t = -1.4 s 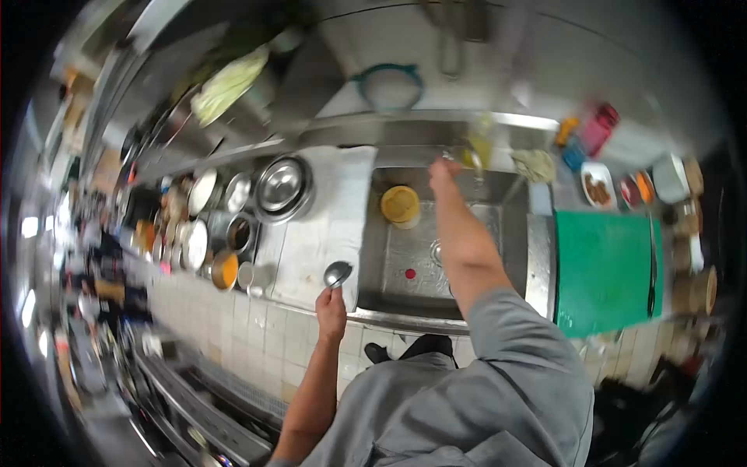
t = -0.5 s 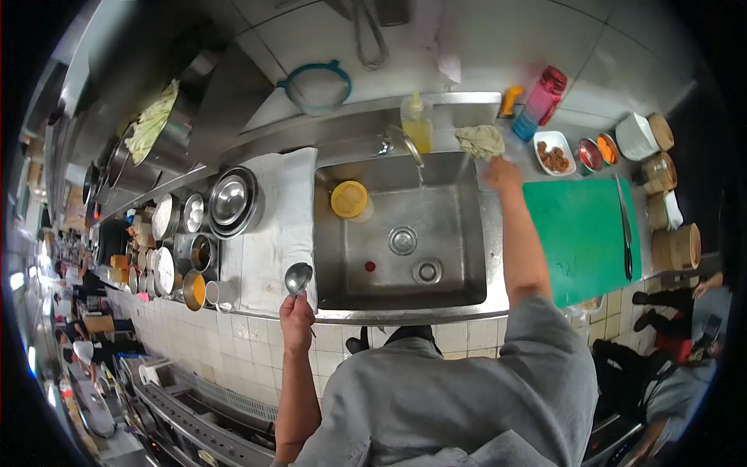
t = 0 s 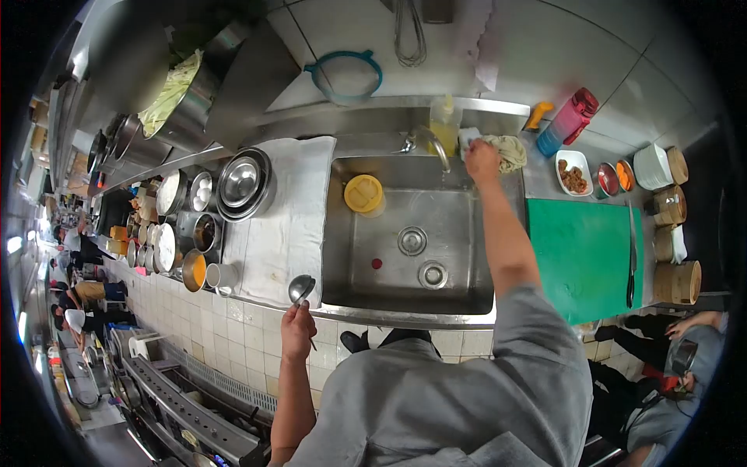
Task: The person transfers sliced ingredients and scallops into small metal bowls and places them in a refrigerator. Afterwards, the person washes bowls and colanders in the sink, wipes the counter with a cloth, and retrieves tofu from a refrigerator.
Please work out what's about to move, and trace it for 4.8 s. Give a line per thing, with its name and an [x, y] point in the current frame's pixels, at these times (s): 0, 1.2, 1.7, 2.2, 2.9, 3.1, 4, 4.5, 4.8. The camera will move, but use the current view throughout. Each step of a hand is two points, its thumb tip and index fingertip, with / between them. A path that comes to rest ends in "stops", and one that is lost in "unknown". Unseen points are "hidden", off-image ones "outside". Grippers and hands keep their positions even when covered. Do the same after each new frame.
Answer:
small metal ladle: [301, 290] [276, 346] [243, 308] [273, 289] [273, 310] [269, 309] [287, 394] [305, 420] [267, 403]
yellow-green cloth: [508, 153] [408, 327] [273, 327] [340, 339] [503, 241] [529, 218] [499, 205] [480, 196] hidden
left hand: [306, 303]/[304, 317] [270, 352]/[267, 361] [250, 324]/[251, 323] [278, 306]/[278, 304] [286, 319]/[288, 318] [284, 319]/[287, 317] [300, 402]/[303, 401] [311, 426]/[313, 428] [274, 410]/[278, 412]
right hand: [471, 151]/[475, 151] [435, 321]/[426, 305] [287, 326]/[278, 316] [382, 339]/[372, 334] [504, 240]/[501, 231] [518, 233]/[516, 223] [494, 159]/[495, 152] [335, 311]/[337, 310] [259, 317]/[262, 315]

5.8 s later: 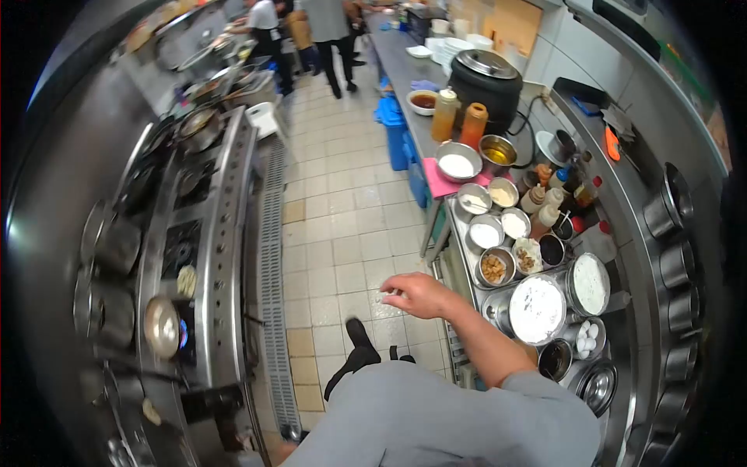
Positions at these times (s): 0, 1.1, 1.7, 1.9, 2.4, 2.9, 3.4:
small metal ladle: hidden [268, 186] [289, 89] [310, 60] [298, 83] [319, 49] [342, 22]
purple cloth: [425, 86] [425, 86] [433, 99] [442, 110] [442, 110] hidden hidden
left hand: [293, 430]/[291, 431] [269, 191]/[266, 193] [286, 92]/[285, 96] [306, 63]/[307, 66] [296, 84]/[298, 85] [317, 50]/[316, 52] [341, 23]/[342, 24]
right hand: [389, 299]/[387, 290] [369, 80]/[370, 81] [420, 79]/[429, 81] [413, 57]/[420, 55] [371, 17]/[372, 19] [373, 21]/[375, 22] [363, 16]/[366, 16]

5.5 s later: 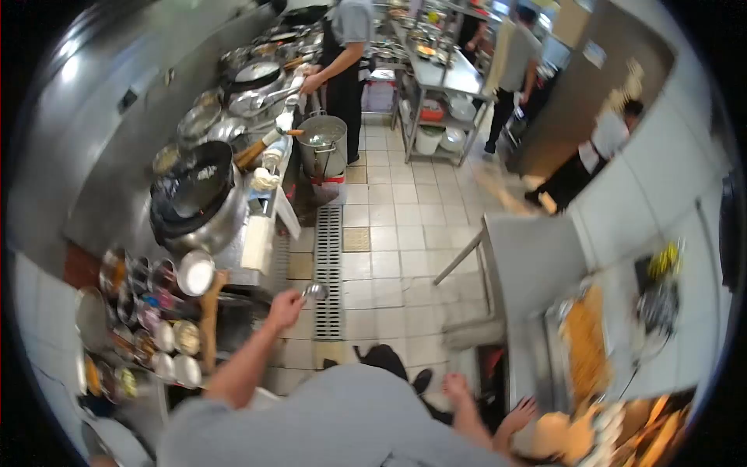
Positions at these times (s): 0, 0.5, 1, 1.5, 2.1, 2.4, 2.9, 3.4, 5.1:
small metal ladle: [314, 292] [447, 147] [491, 99] [541, 116] [611, 136] [610, 134] hidden hidden hidden
left hand: [304, 301]/[302, 304] [440, 156]/[441, 161] [496, 106]/[497, 110] [522, 112]/[521, 115] [513, 61]/[512, 63] [507, 60]/[506, 61] [493, 53]/[493, 55] [515, 58]/[514, 59] [508, 52]/[507, 53]
right hand: [445, 375]/[443, 379] [448, 189]/[440, 195] [496, 122]/[491, 124] [546, 127]/[543, 128] [608, 140]/[606, 140] [606, 138]/[605, 136] [589, 115]/[587, 114] [518, 106]/[518, 107] [548, 72]/[547, 73]

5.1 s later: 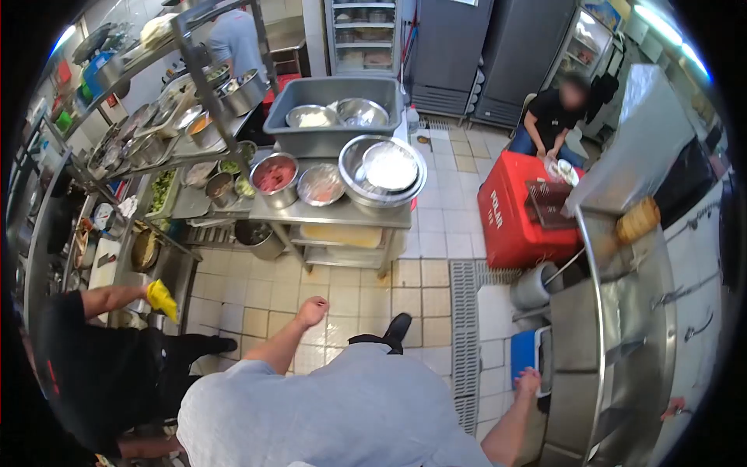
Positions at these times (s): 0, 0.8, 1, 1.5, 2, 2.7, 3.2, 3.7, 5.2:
glass refrigerator door: [364, 37] [364, 37] [364, 37] [364, 37] [364, 37] [364, 37] [356, 20] [394, 26] [394, 26]
left hand: [331, 306]/[330, 307] [461, 148]/[459, 152] [451, 126]/[449, 131] [410, 89]/[410, 93] [364, 115]/[367, 117] [309, 98]/[309, 100] [277, 109]/[277, 114] [268, 107]/[268, 111] [347, 61]/[348, 63]
right hand: [526, 370]/[521, 374] [523, 207]/[523, 212] [516, 159]/[514, 163] [483, 140]/[484, 143] [418, 59]/[420, 62] [326, 12]/[326, 11] [320, 13]/[321, 13] [337, 39]/[341, 40] [385, 80]/[388, 82]

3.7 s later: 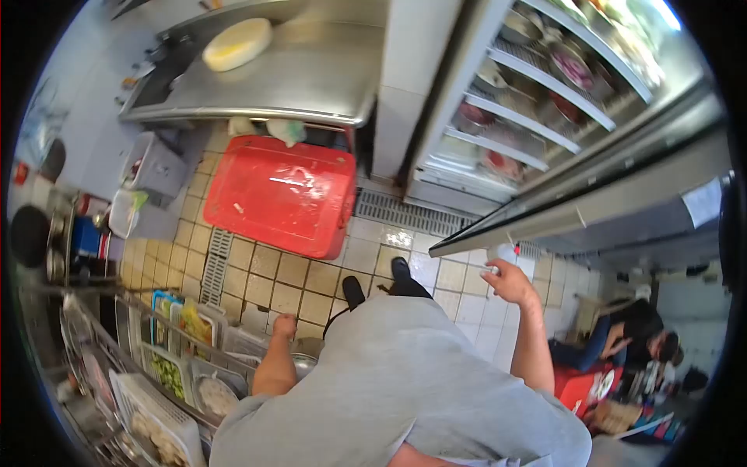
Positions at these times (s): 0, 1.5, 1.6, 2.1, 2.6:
clear plastic tofu container: [455, 154] [460, 163] [460, 169] [456, 175] [453, 172]
left hand: [294, 317]/[294, 319] [456, 172]/[456, 175] [454, 182]/[455, 185] [452, 200]/[454, 202] [451, 201]/[452, 203]
right hand: [484, 279]/[490, 265] [511, 286]/[512, 281] [508, 258]/[508, 255] [465, 163]/[466, 164] [452, 179]/[456, 167]

